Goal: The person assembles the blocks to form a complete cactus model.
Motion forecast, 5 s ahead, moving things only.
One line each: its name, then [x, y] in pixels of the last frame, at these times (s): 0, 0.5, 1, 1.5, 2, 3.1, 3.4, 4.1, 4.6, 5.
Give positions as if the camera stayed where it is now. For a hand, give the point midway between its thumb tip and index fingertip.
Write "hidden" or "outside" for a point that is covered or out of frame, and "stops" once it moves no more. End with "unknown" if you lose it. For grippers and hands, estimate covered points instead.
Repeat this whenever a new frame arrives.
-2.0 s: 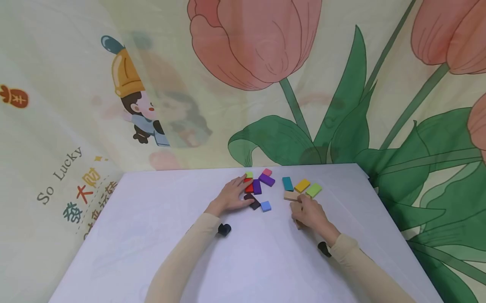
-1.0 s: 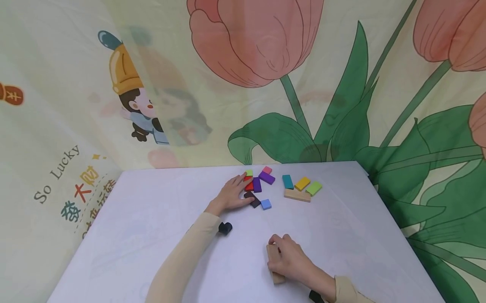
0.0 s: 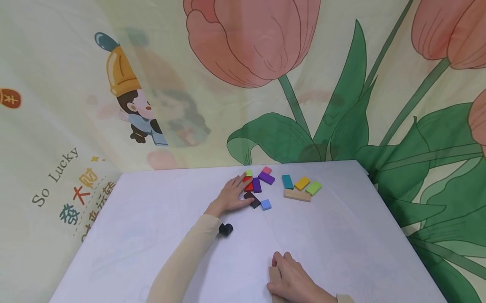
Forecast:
long natural wooden block: [297, 195] [297, 195] [295, 195] [297, 197] [282, 222] [273, 248] stops
right hand: [270, 280] [287, 211] [299, 195] [298, 198] [279, 214] [270, 241] [270, 242] [269, 243] [272, 211] [265, 205]

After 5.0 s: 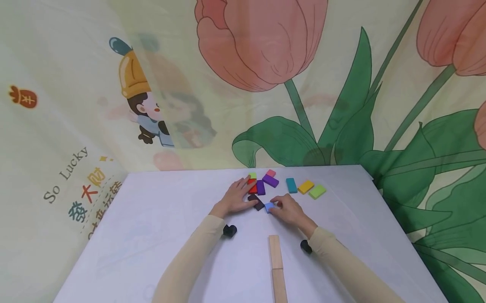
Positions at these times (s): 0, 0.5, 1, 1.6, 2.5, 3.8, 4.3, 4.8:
small light blue square block: [270, 206] [275, 210] [273, 226] [274, 229] stops
teal rectangular block: [292, 185] [292, 185] [292, 185] [292, 185] [291, 185] [271, 215] stops
right hand: [269, 207] [274, 207] [271, 223] [270, 227] [290, 181] [269, 209] stops

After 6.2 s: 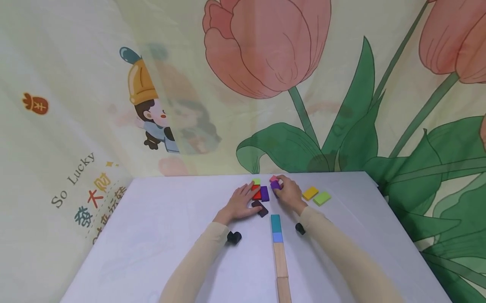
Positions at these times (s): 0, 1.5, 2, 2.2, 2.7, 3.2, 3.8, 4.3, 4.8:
purple rectangular block: [276, 186] [275, 206] stops
small pink square block: [273, 178] [273, 178] [273, 178] [275, 180] [273, 182] [274, 193] stops
right hand: [275, 185] [273, 203] [277, 186] [278, 179] [275, 182] [275, 191] stops

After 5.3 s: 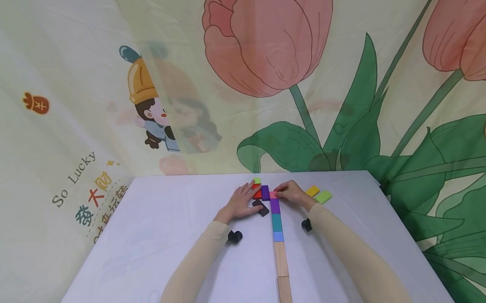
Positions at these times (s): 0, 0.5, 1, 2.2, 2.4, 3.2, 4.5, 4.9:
lime green rectangular block: [323, 196] [323, 196] [323, 196] [323, 196] [323, 196] [320, 198] [304, 247] [300, 260]
left hand: [260, 197] [260, 195] [278, 229] [285, 254] stops
right hand: [274, 193] [274, 193] [274, 193] [274, 193] [274, 193] [308, 185] [304, 249] [299, 264]

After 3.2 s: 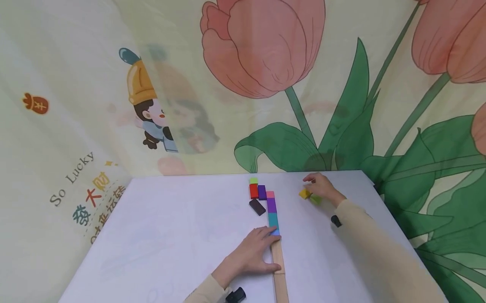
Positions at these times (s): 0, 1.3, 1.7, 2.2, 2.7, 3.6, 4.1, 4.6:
lime green rectangular block: [316, 197] [300, 245] [296, 258] [295, 253] stops
yellow rectangular block: [305, 193] [305, 193] [305, 193] [305, 193] [305, 193] [306, 192] [298, 203] [299, 232]
right hand: [304, 185] [299, 247] [295, 261] [294, 258] [291, 256] [309, 190] [301, 197] [298, 224]

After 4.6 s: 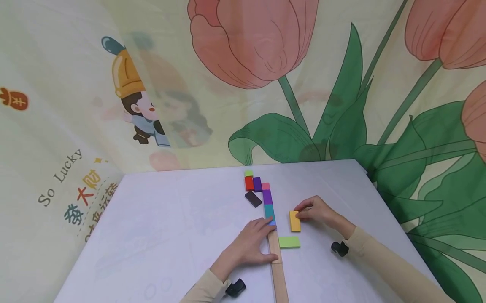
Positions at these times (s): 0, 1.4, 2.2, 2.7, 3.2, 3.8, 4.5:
right hand: [294, 214] [292, 219] [289, 234] [288, 234] [288, 228] [279, 203] [251, 199]

